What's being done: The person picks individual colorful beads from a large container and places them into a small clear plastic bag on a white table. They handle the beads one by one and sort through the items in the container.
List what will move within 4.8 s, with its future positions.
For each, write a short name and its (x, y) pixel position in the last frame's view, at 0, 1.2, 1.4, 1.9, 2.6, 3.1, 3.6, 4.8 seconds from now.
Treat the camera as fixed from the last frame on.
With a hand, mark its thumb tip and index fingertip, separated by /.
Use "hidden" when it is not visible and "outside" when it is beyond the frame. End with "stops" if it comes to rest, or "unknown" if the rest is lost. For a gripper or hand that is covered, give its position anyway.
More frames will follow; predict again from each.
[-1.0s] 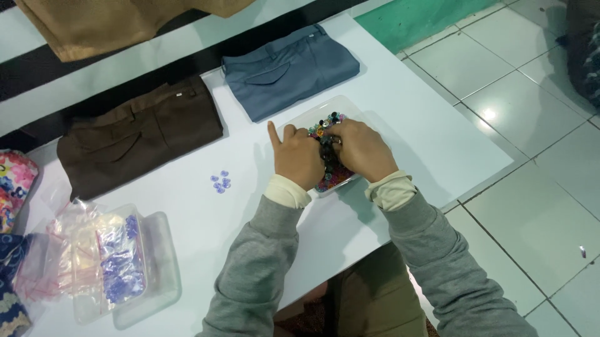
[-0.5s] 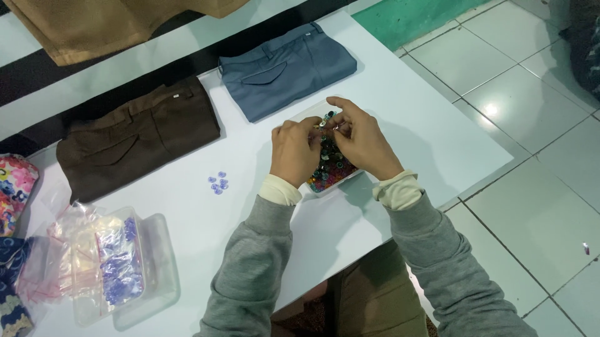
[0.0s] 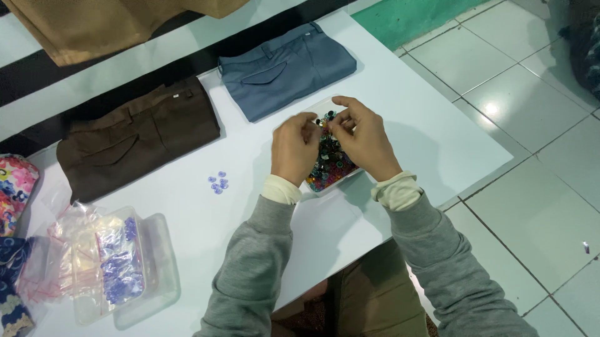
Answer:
left hand: (314, 130)/(316, 118) (288, 140)/(297, 135) (301, 150)/(303, 149) (299, 142)/(296, 141) (298, 141)/(297, 139) (302, 144)/(302, 142) (303, 140)/(305, 136) (308, 156)/(306, 150)
right hand: (334, 126)/(333, 102) (338, 127)/(326, 115) (338, 128)/(325, 120) (331, 155)/(325, 144) (335, 153)/(323, 150) (331, 153)/(327, 153) (324, 157)/(329, 155) (329, 155)/(324, 146)

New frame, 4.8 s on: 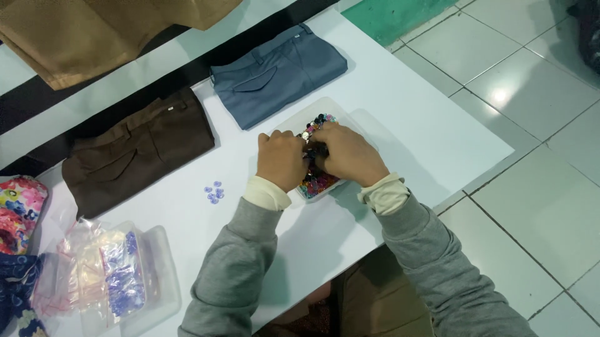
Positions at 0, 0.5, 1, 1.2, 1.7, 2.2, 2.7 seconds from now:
left hand: (302, 158)/(299, 152) (298, 156)/(299, 153) (311, 148)/(313, 145) (309, 137)/(315, 135) (306, 153)/(308, 150) (296, 142)/(300, 128) (282, 149)/(287, 136)
right hand: (320, 158)/(315, 148) (324, 156)/(315, 146) (324, 138)/(316, 137) (329, 113)/(322, 113) (329, 119)/(324, 117) (325, 141)/(319, 137) (308, 139)/(305, 135)

